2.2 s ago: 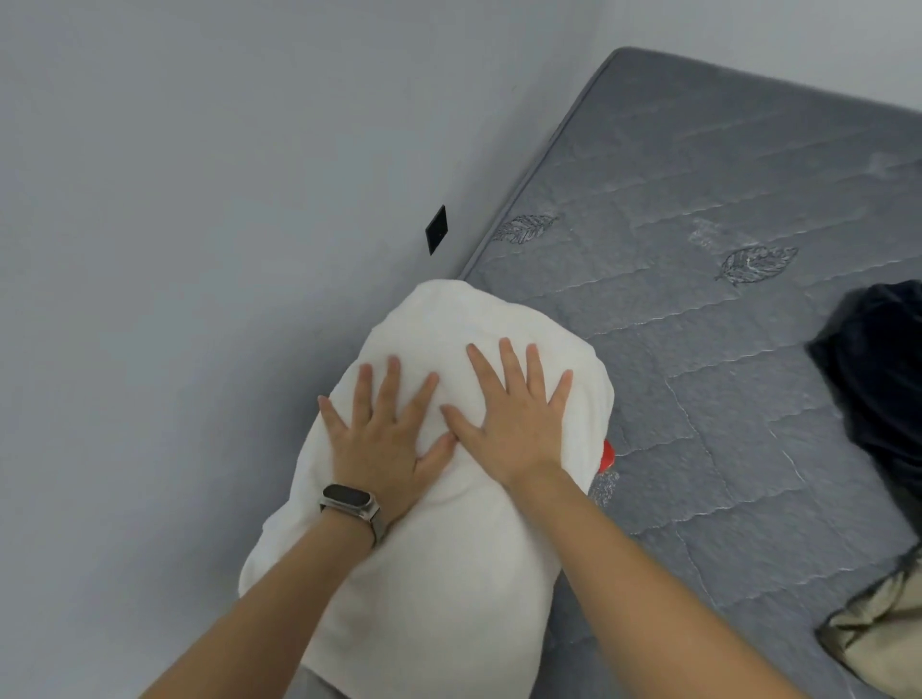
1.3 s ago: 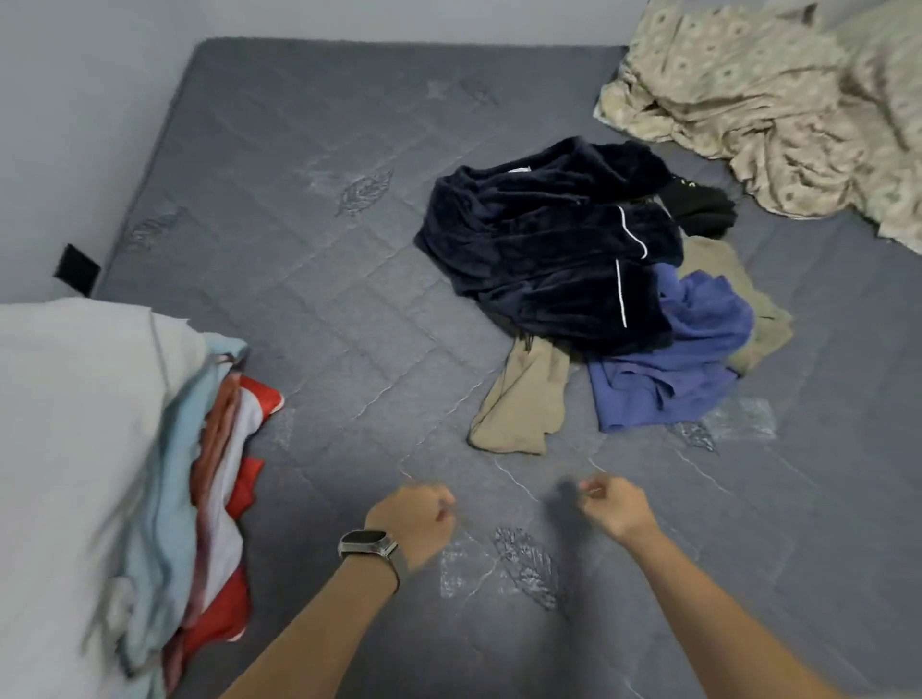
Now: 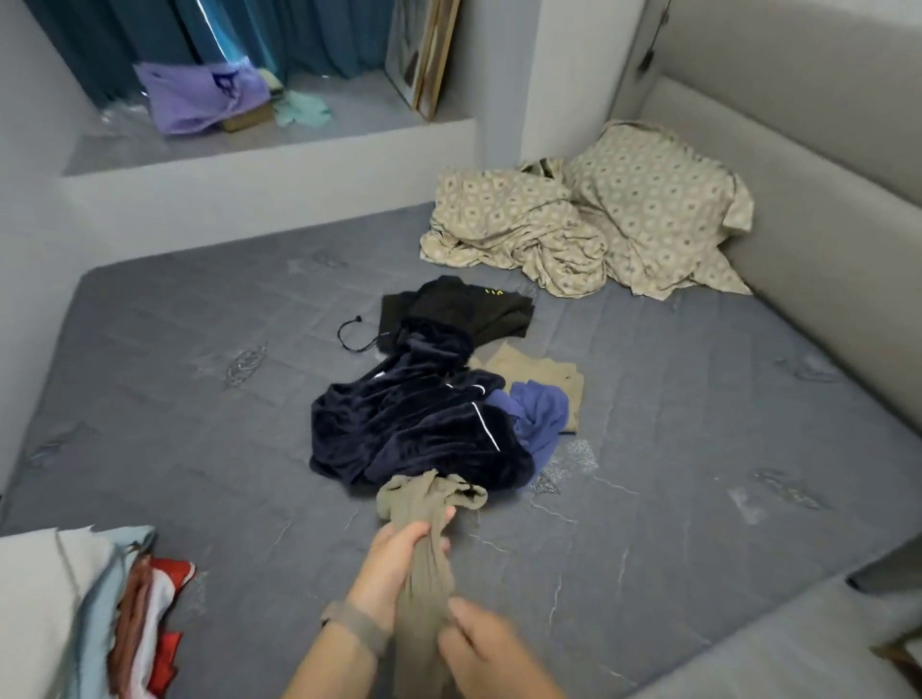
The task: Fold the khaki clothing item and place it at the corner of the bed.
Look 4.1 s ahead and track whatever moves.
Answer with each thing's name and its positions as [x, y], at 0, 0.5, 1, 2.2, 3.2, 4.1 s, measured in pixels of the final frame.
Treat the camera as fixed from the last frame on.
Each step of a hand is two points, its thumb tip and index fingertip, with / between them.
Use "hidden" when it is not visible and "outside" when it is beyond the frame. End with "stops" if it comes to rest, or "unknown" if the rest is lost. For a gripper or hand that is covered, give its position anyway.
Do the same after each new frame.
khaki hooded jacket: [426, 540] [458, 377] [401, 401] [802, 332] [687, 456] [720, 502]
left hand: [427, 527]/[451, 517] [333, 95]/[334, 164] unknown
right hand: [422, 628]/[404, 630] [430, 575]/[547, 440] [489, 426]/[491, 369] outside/[920, 312] [739, 446]/[729, 423] [807, 465]/[792, 464]

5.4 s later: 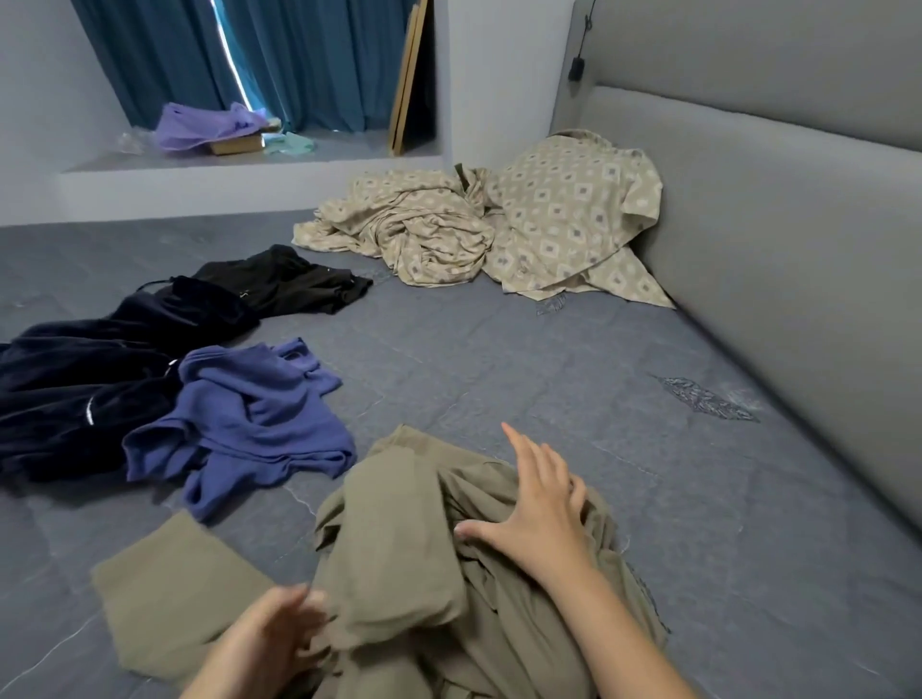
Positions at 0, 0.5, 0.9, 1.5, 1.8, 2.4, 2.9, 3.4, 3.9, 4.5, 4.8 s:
khaki hooded jacket: [439, 576] [436, 578] [444, 553] [447, 535] [428, 493] [430, 522] [401, 480] [407, 490] [400, 488] [425, 537] [429, 550]
left hand: [350, 588]/[363, 605] [303, 566]/[338, 551] [220, 521]/[209, 486] [328, 522]/[330, 466] [217, 471]/[215, 447] [360, 543]/[325, 571] [257, 516]/[249, 521] [403, 568]/[370, 553] [412, 617]/[415, 580] outside/[388, 625] [254, 696]/[275, 677]
right hand: [456, 521]/[509, 421] [489, 454]/[483, 484] [552, 420]/[563, 402] [476, 428]/[450, 418] [443, 268]/[454, 244] [535, 496]/[541, 498] [534, 359]/[543, 346] [480, 592]/[520, 535] [618, 420]/[609, 406] outside/[521, 669] [652, 652]/[613, 629]

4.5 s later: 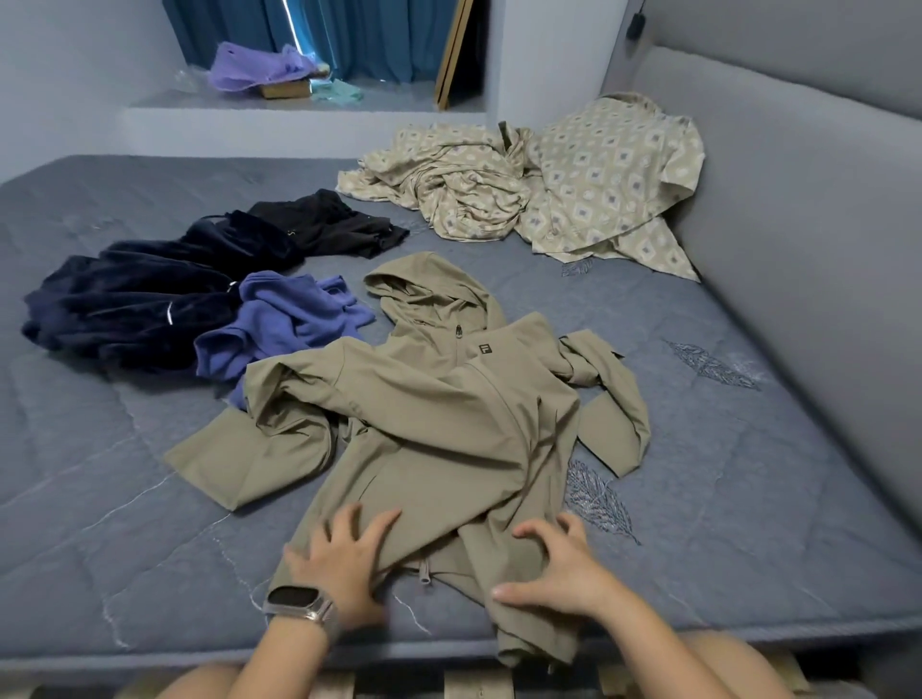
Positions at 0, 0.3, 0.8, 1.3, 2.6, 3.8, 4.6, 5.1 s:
khaki hooded jacket: [439, 440] [443, 447] [446, 475] [445, 480] [450, 511] [448, 441] [437, 463] [448, 482]
left hand: [399, 601]/[403, 505] [298, 532]/[315, 523] [322, 638]/[351, 601] [226, 626]/[230, 553] [301, 666]/[320, 643] [384, 420]/[436, 445] [345, 520]/[349, 513] [355, 568]/[320, 558]
right hand: [487, 614]/[508, 547] [620, 549]/[589, 525] [568, 644]/[557, 560] [690, 552]/[678, 529] [623, 614]/[636, 633] [407, 565]/[395, 567] [564, 383]/[580, 369] [575, 415]/[598, 388]

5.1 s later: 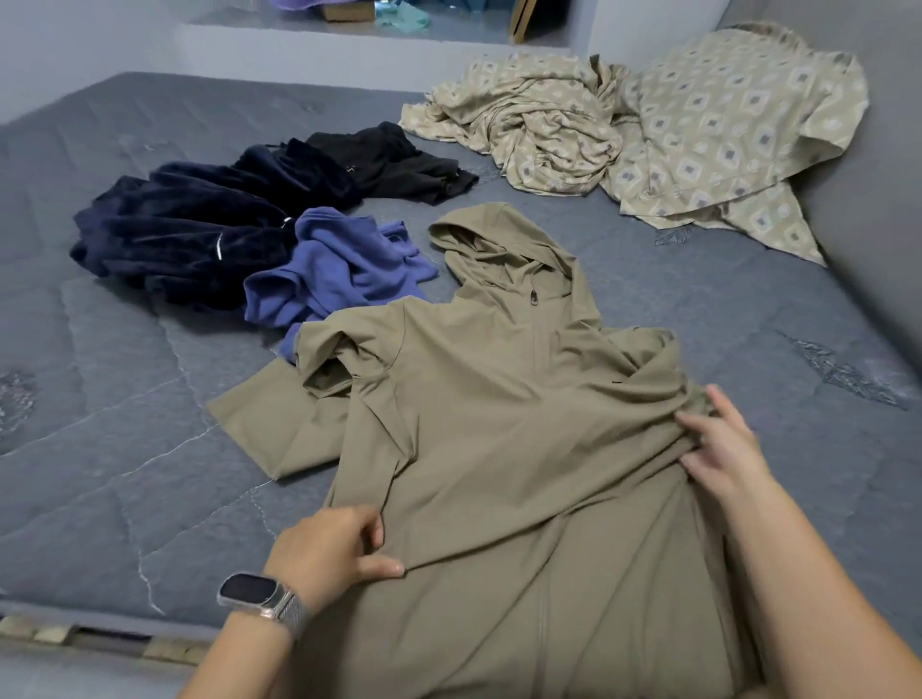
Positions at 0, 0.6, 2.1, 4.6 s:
left hand: [410, 563]/[370, 545] [394, 516]/[366, 533] [278, 384]/[284, 388] unknown
right hand: [676, 416]/[705, 386] [658, 310]/[653, 323] [579, 422]/[577, 376] unknown

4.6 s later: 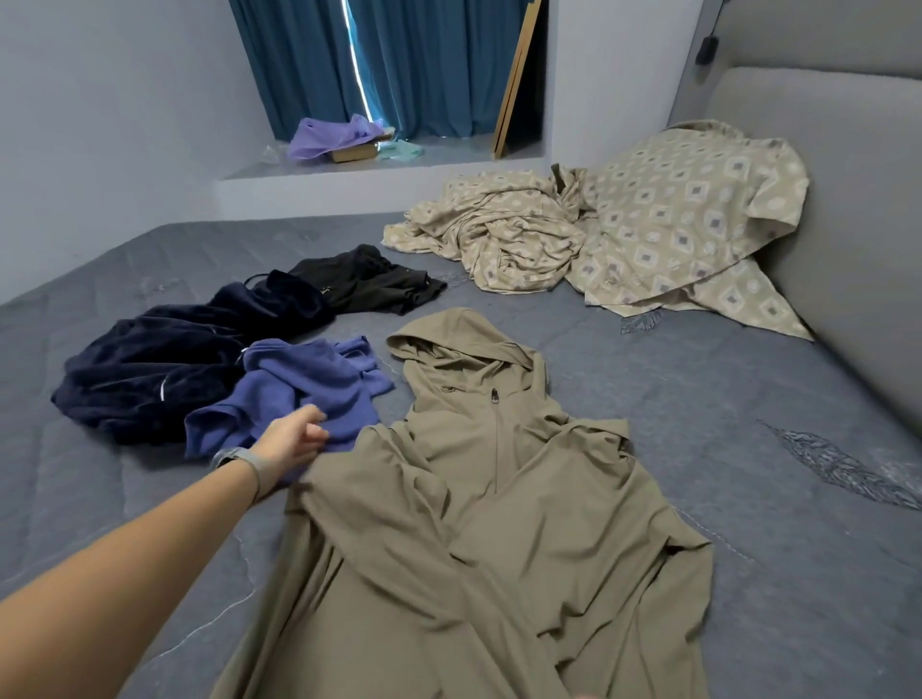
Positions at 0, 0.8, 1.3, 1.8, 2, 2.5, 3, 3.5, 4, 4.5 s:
khaki hooded jacket: hidden hidden [461, 625] [456, 695] [456, 693] [467, 685] [468, 687] [465, 686] [468, 684] [465, 665]

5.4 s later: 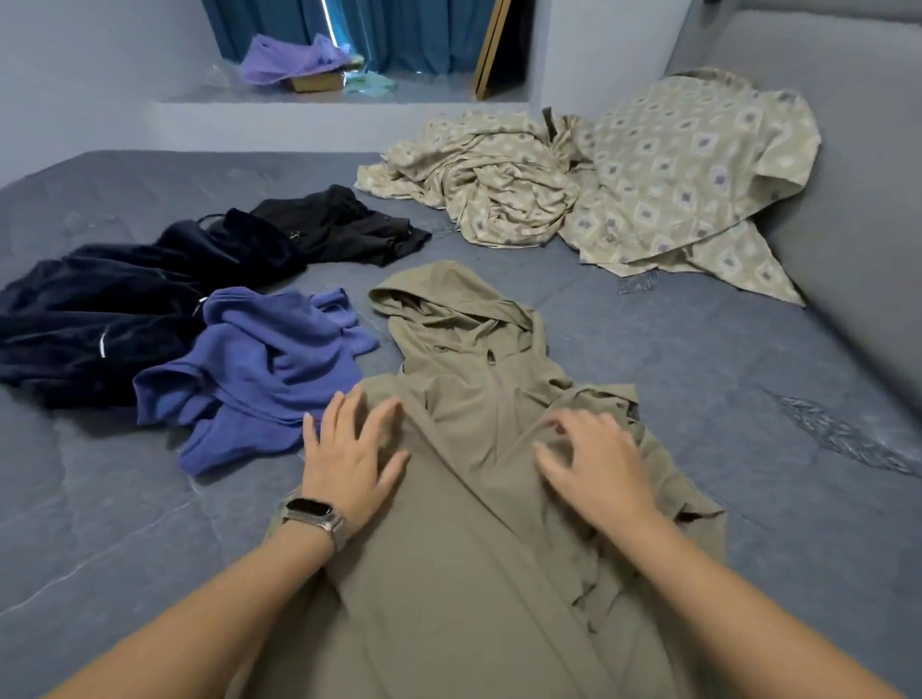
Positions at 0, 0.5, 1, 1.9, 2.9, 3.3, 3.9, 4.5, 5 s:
khaki hooded jacket: [475, 512] [486, 473] [506, 431] [523, 399] [519, 477] [508, 464] [512, 509] [497, 613] [508, 642]
left hand: [404, 456]/[383, 406] [399, 343]/[380, 348] [446, 295]/[416, 277] [463, 339]/[446, 319] [449, 417]/[417, 381] [466, 380]/[458, 354] [489, 541]/[486, 502] outside outside
right hand: [532, 443]/[543, 425] [541, 381]/[556, 373] [528, 297]/[573, 285] [584, 163]/[582, 134] [574, 425]/[554, 414] [548, 380]/[567, 351] [561, 563]/[538, 515] outside outside

